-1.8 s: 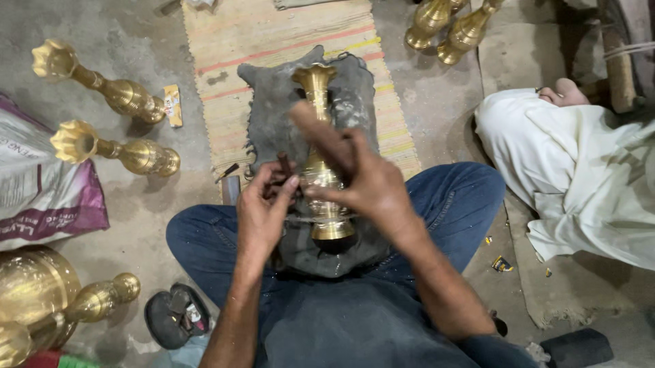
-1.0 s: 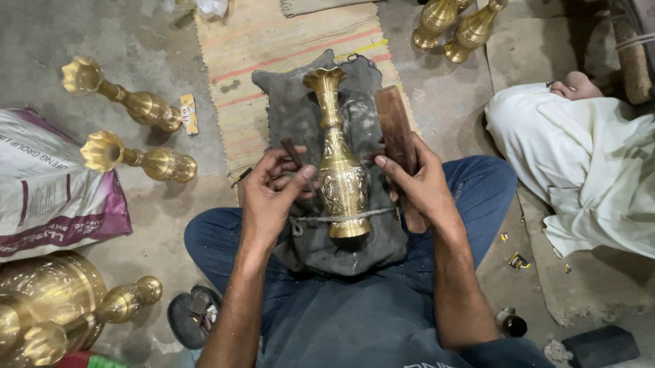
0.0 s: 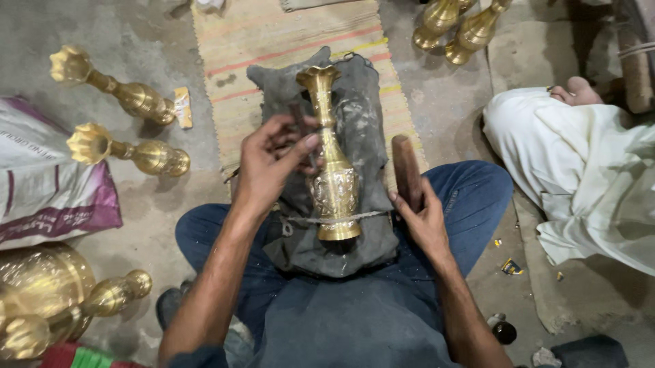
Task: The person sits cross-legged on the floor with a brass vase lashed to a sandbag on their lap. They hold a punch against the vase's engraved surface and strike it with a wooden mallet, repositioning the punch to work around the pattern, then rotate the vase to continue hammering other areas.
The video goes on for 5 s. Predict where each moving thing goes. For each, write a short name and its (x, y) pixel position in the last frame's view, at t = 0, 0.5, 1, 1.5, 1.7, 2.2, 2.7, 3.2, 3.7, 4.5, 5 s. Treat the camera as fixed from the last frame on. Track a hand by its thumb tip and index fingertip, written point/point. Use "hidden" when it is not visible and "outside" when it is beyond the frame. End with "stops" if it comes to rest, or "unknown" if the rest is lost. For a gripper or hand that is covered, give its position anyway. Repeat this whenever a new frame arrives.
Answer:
dark metal punch: (304, 133) (359, 134) (361, 134) (376, 162) (375, 157) (374, 150) (369, 142) (363, 137) (360, 135) (348, 129) (351, 129)
wooden stick mallet: (408, 179) (420, 147) (428, 144) (466, 167) (439, 161) (460, 148) (468, 129) (444, 115) (417, 128) (430, 77) (440, 85)
left hand: (313, 142)/(313, 123) (356, 148)/(362, 127) (360, 151)/(368, 131) (365, 176)/(381, 158) (365, 172)/(380, 151) (367, 168)/(379, 147) (363, 160)/(370, 133) (360, 153)/(364, 131) (358, 153)/(361, 129) (350, 147)/(350, 124) (352, 148)/(351, 125)
right hand: (389, 191)/(400, 182) (400, 166)/(414, 153) (407, 161)/(426, 153) (437, 156)/(457, 152) (438, 158)/(451, 154) (440, 155)/(451, 144) (436, 153)/(450, 146) (430, 143)/(440, 131) (423, 149)/(436, 132) (407, 119)/(419, 108) (414, 114)/(422, 108)

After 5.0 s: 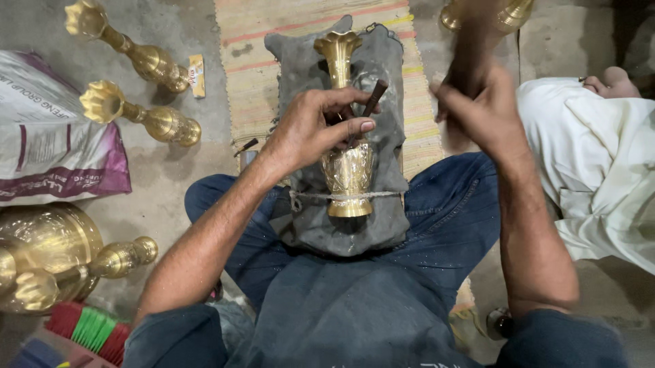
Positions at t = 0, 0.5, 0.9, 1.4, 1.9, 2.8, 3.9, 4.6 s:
dark metal punch: (369, 107) (367, 108) (366, 109) (365, 108) (361, 115) (364, 123) (314, 148) (310, 120)
wooden stick mallet: (468, 66) (456, 56) (448, 55) (460, 64) (427, 68) (418, 90) (374, 123) (347, 63)
left hand: (369, 126)/(370, 103) (369, 126)/(368, 102) (367, 127)/(366, 103) (365, 130)/(366, 109) (359, 135)/(362, 110) (360, 144)/(367, 116) (319, 153)/(314, 143) (328, 124)/(312, 122)
right hand: (437, 96)/(445, 90) (436, 94)/(447, 77) (439, 100)/(446, 79) (435, 94)/(453, 79) (431, 98)/(446, 67) (442, 104)/(454, 79) (355, 166)/(363, 107) (388, 71)/(374, 34)

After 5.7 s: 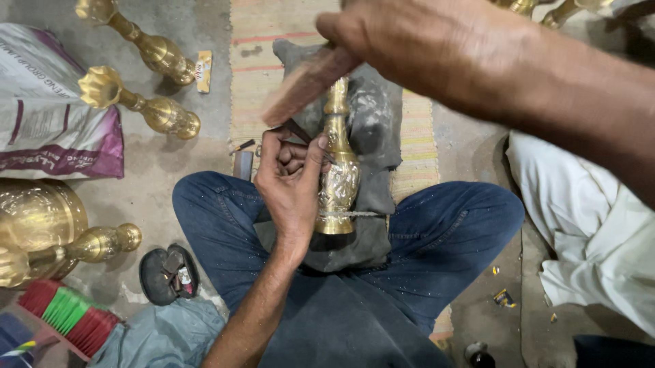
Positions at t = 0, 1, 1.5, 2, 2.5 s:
dark metal punch: (305, 138) (307, 130) (311, 130) stops
wooden stick mallet: (317, 78) (327, 53) (307, 33) (324, 55) (333, 80)
left hand: (321, 141)/(305, 139) (326, 138)/(310, 137) (326, 139)/(310, 126) stops
right hand: (351, 51)/(346, 33) (363, 49)/(395, 35) (374, 67)/(388, 45) (382, 45)/(402, 32) (381, 53)/(380, 47)

